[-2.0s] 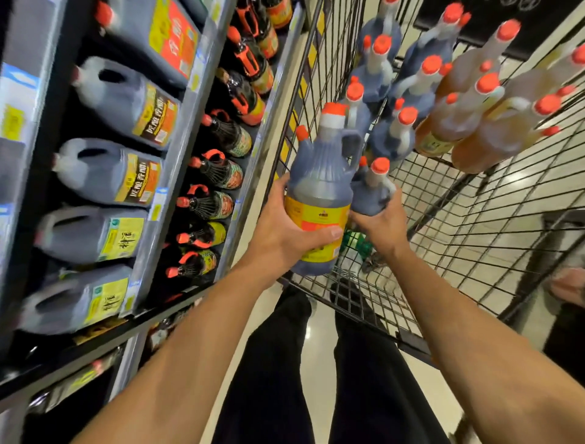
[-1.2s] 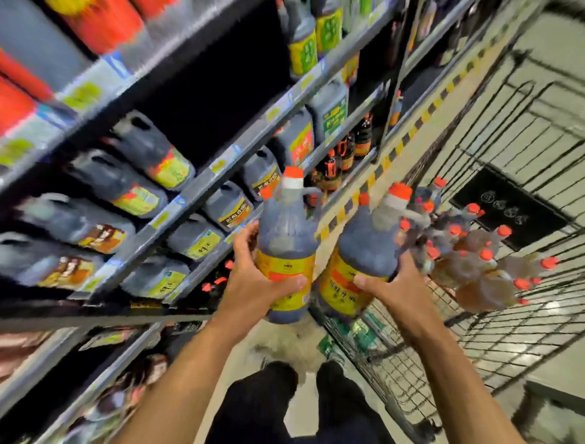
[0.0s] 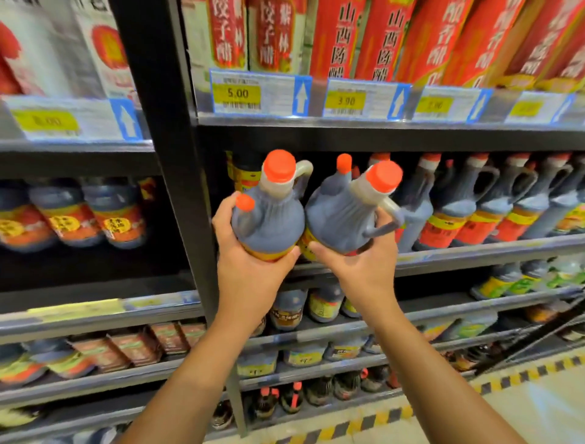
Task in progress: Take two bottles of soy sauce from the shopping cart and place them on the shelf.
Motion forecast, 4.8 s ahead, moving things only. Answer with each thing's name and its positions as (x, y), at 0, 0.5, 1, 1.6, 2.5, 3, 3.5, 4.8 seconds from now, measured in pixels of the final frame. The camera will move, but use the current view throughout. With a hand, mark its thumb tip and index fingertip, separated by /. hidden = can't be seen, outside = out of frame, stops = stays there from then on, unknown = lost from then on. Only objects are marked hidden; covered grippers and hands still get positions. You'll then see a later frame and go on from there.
soy sauce bottle with yellow label: (270, 220) (251, 218) (245, 223) (244, 222) (245, 220) (244, 221) (243, 221) (251, 220)
soy sauce bottle with yellow label: (343, 216) (308, 216) (297, 222) (299, 224) (299, 219) stops
left hand: (299, 248)/(243, 195) (287, 235)/(237, 194) (285, 236)/(228, 202) (281, 237)/(229, 212) (280, 234)/(237, 219) (271, 240)/(230, 221) (275, 242)/(230, 218) (293, 271)/(267, 234)
right hand: (315, 237)/(355, 194) (294, 232)/(332, 197) (288, 230)/(315, 197) (288, 238)/(317, 199) (289, 244)/(317, 195) (293, 242)/(319, 199) (291, 241)/(326, 196) (304, 268)/(301, 238)

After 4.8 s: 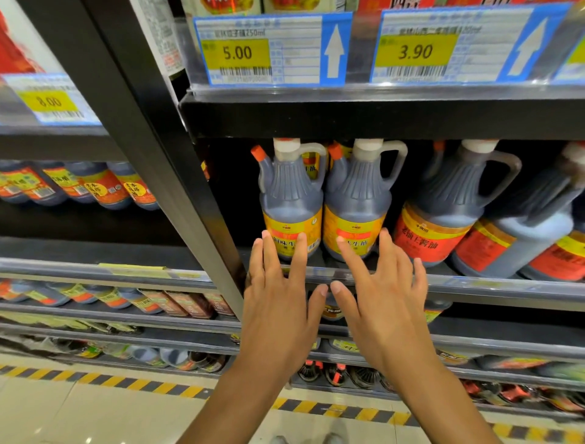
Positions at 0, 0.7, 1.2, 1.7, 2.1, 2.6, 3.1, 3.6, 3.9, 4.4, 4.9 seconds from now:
soy sauce bottle with yellow label: (292, 206) (296, 183) (299, 174) stops
soy sauce bottle with yellow label: (356, 206) (355, 184) (353, 174) (351, 183) stops
left hand: (324, 280)/(299, 230) (306, 250)/(304, 204) (306, 229)/(307, 185) (320, 253)/(314, 212) (327, 343)/(323, 285) outside/(354, 433) outside outside outside outside outside
right hand: (340, 277)/(345, 237) (342, 242)/(345, 228) (334, 227)/(332, 209) (342, 251)/(349, 212) (368, 337)/(403, 294) outside outside outside outside outside outside

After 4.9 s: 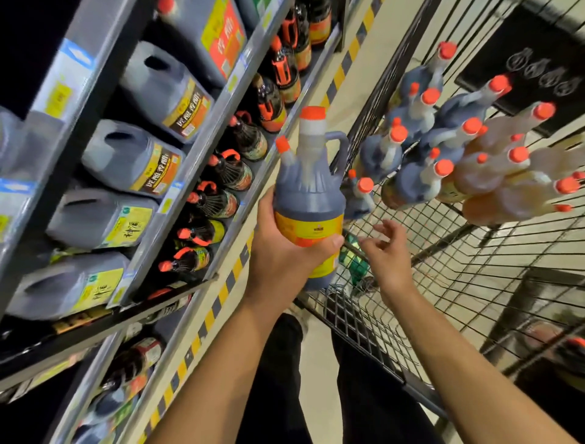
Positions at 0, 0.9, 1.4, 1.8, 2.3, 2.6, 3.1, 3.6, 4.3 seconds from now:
soy sauce bottle with yellow label: (309, 209) (272, 236) (249, 256) hidden hidden hidden hidden hidden hidden
soy sauce bottle with yellow label: (356, 200) (361, 208) (359, 240) hidden hidden hidden hidden hidden hidden
left hand: (335, 242)/(295, 187) (307, 255)/(256, 210) (296, 285)/(232, 214) outside unknown
right hand: (359, 237)/(377, 220) (343, 225)/(371, 190) (360, 271)/(355, 191) unknown

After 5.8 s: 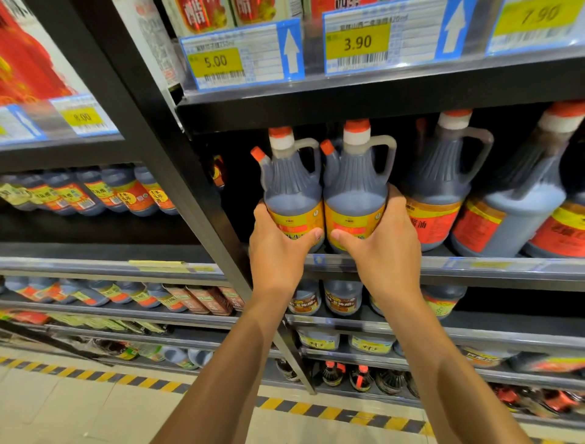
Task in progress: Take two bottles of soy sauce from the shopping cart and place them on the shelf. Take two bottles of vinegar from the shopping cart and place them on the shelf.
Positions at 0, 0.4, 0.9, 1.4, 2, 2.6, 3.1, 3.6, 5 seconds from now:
soy sauce bottle with yellow label: (355, 192) (355, 193) (356, 193) (357, 206) hidden hidden hidden hidden hidden
left hand: (319, 227)/(281, 206) (320, 231)/(275, 201) (320, 236)/(272, 201) (360, 380)/(360, 330) outside outside outside outside outside
right hand: (334, 228)/(384, 189) (333, 229)/(381, 196) (340, 233)/(375, 208) (391, 375)/(428, 349) outside outside outside outside outside

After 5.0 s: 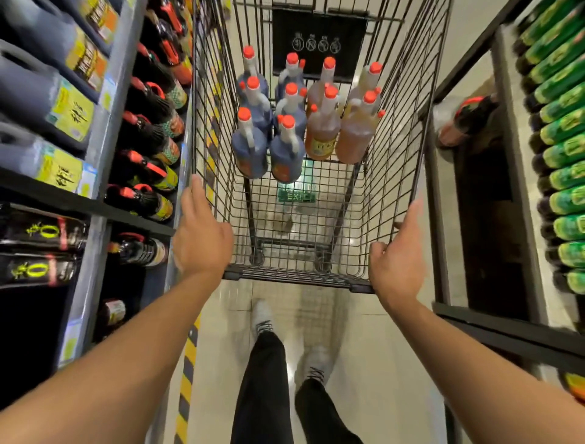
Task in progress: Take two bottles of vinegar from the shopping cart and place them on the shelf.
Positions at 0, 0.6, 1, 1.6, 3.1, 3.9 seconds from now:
vinegar bottle with orange label: (287, 154) (287, 154) (287, 154) (287, 154) (206, 146) (132, 182)
vinegar bottle with orange label: (249, 148) (249, 148) (249, 148) (249, 148) hidden (243, 182)
black wire shopping cart: (309, 156) (306, 208) (304, 212) (289, 169) stops
left hand: (219, 223)/(194, 177) (218, 293)/(187, 251) (220, 301)/(183, 251) (215, 194)/(170, 143) (232, 197)/(205, 144) (161, 206)/(125, 182)
right hand: (380, 243)/(417, 202) (387, 307)/(423, 267) (375, 316)/(422, 269) (293, 226)/(320, 188) (201, 147)/(216, 111) (220, 196)/(256, 174)

